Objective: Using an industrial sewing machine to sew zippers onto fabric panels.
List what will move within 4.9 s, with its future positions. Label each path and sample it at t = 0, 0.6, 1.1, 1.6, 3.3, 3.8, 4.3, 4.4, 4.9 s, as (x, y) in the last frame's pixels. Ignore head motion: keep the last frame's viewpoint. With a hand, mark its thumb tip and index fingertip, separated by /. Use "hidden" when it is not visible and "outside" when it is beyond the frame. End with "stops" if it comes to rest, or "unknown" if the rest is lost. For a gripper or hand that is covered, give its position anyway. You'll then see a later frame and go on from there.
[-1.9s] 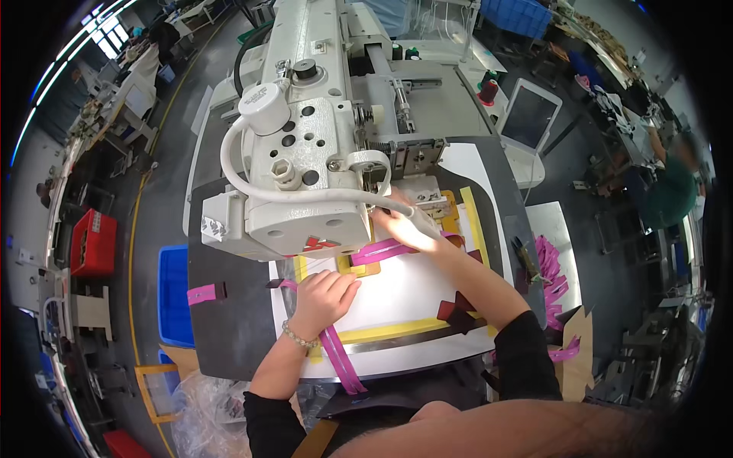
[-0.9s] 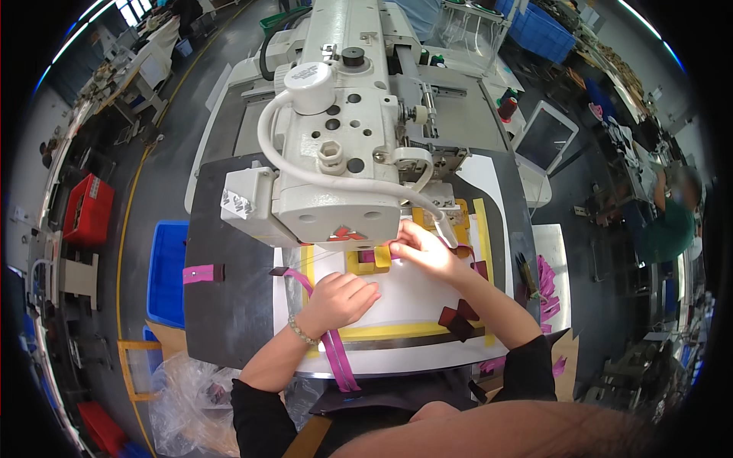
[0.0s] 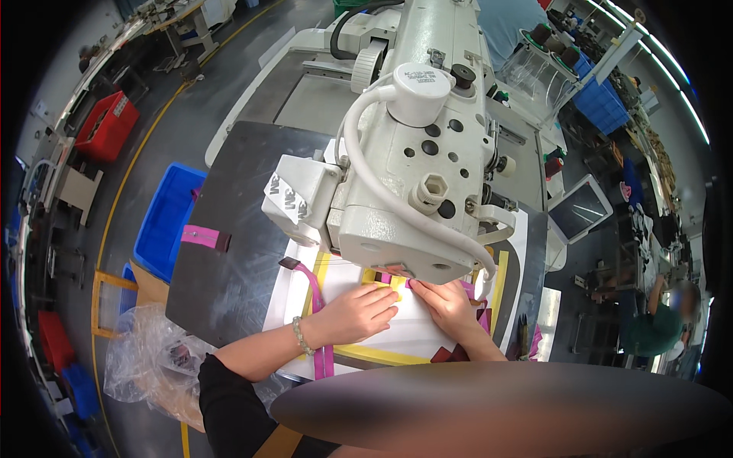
pink zipper with dark end tab: (415, 282) (471, 294) (483, 321) (474, 297) (484, 322) (477, 312) (471, 301) (476, 295) (480, 308)

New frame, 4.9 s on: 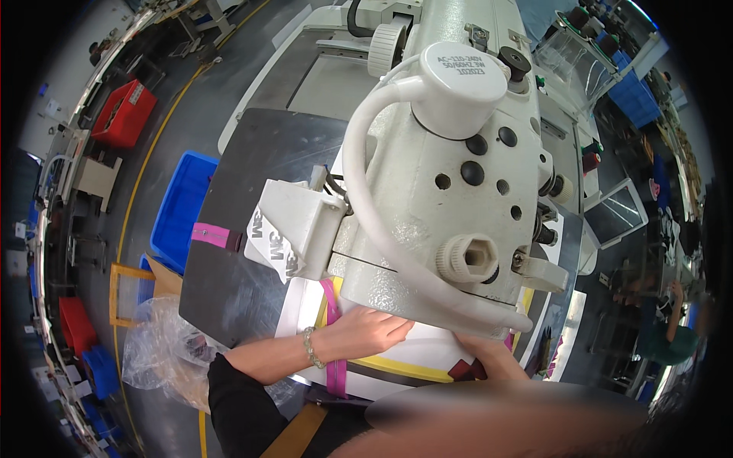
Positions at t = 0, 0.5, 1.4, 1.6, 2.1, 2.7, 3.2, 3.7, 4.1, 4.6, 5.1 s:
pink zipper with dark end tab: (505, 320) (507, 335) (482, 297) (482, 297) (479, 298) (476, 296) (473, 295) stops
left hand: (397, 329)/(409, 318) (401, 332)/(409, 319) (390, 299)/(404, 282) (390, 299)/(406, 283) (389, 297)/(406, 285) (386, 293)/(399, 282) (385, 294)/(392, 280) (385, 294)/(397, 274) stops
right hand: (444, 318)/(443, 294) (441, 316)/(433, 301) (434, 312)/(424, 296) (433, 313)/(423, 297) (427, 313)/(419, 294) (403, 305)/(409, 280) stops

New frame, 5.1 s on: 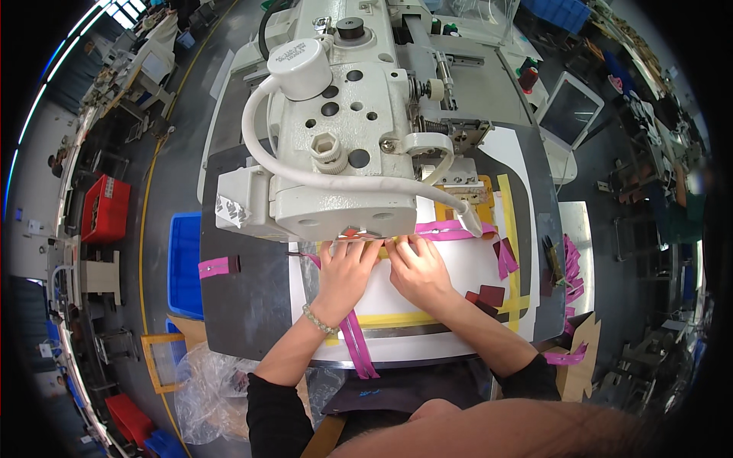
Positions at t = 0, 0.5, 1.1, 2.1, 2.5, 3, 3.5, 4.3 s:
pink zipper with dark end tab: (451, 230) (451, 230) (448, 231) (454, 214) (453, 221) (467, 234) (460, 235) (455, 276)
right hand: (399, 264)/(393, 238) (399, 263)/(392, 238) (393, 265)/(385, 240) (396, 262)/(395, 236) (398, 270)/(396, 243) (406, 256)/(405, 242) (417, 228)/(424, 195) (418, 279)/(423, 277)

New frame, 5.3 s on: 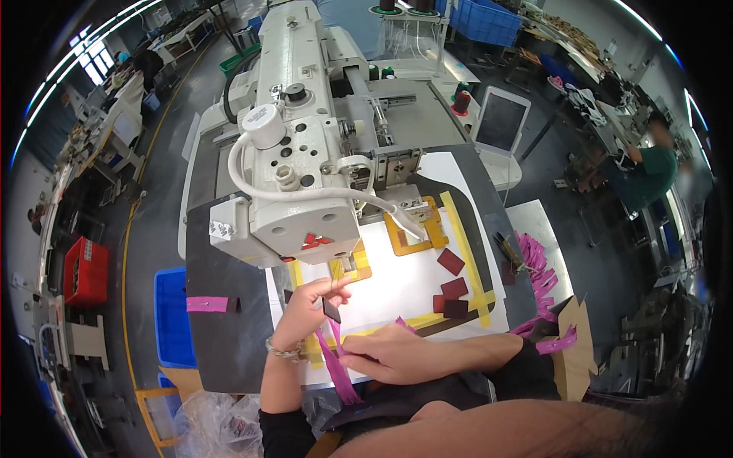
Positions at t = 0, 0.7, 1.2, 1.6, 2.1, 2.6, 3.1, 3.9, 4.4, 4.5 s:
pink zipper with dark end tab: (337, 364) (363, 354) (334, 357) (327, 357) (318, 355) stops
dark red leather tab: (451, 262) (451, 262) (451, 262) (451, 262) (446, 264) (429, 264) (370, 278) (379, 293) (366, 276) (366, 276)
left hand: (341, 300)/(346, 278) (341, 300)/(346, 287) (338, 292)/(341, 283) (333, 284)/(330, 276) (311, 276)/(311, 269) (371, 301)/(369, 286) (374, 281)/(368, 277) (379, 295)/(385, 282) (375, 287)/(371, 284) (374, 285)/(366, 285)
right hand: (347, 360)/(358, 358) (367, 374)/(352, 378) (399, 402)/(373, 382) (458, 281)/(462, 252) (461, 275)/(464, 258) (442, 259)/(448, 264) (382, 279)/(384, 280) (389, 278)/(395, 276) (382, 280)/(381, 274) (378, 290)/(375, 277)

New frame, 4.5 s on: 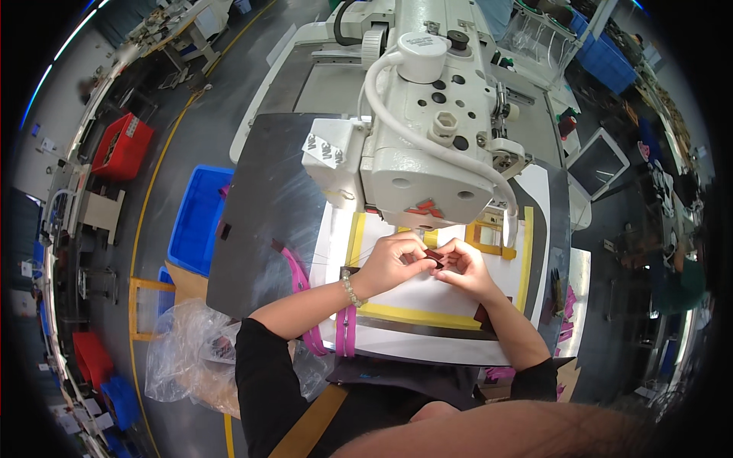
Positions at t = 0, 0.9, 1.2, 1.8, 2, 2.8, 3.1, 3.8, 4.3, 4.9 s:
left hand: (432, 267)/(425, 263) (432, 268)/(421, 261) (427, 264)/(421, 262) (427, 262)/(422, 260) (429, 260)/(419, 261) (427, 259)/(422, 257) (424, 258)/(423, 254) (421, 257)/(414, 255) stops

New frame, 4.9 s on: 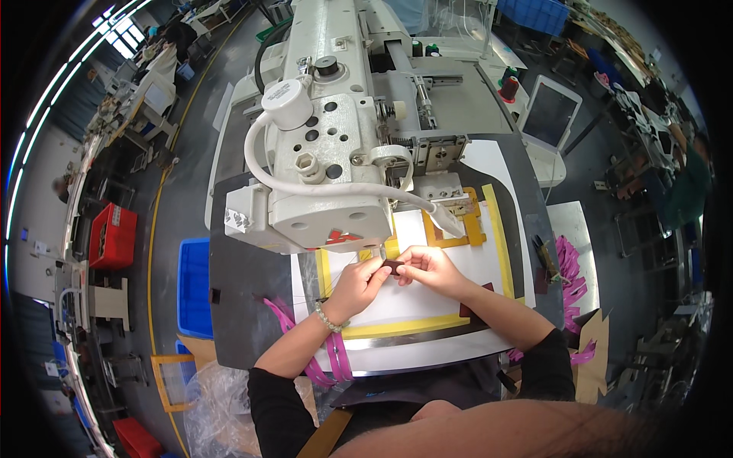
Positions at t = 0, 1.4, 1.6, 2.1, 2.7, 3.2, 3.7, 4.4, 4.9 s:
dark red leather tab: (393, 267) (391, 268) (392, 267) (390, 269) (392, 266) (380, 260) (381, 249) stops
left hand: (389, 270)/(381, 273) (391, 273)/(382, 275) (393, 274)/(382, 276) (398, 276)/(393, 275) (391, 270)/(385, 274) (377, 264)/(367, 266) (375, 273)/(378, 262) (375, 277)/(382, 266) (372, 275)/(377, 268)
right hand: (399, 272)/(398, 271) (397, 276)/(403, 277) (396, 274)/(403, 278) (398, 272)/(403, 275) (397, 273)/(402, 276) (382, 262)/(394, 269) (381, 245)/(391, 254) (390, 259)/(402, 261) (411, 265)/(390, 254)

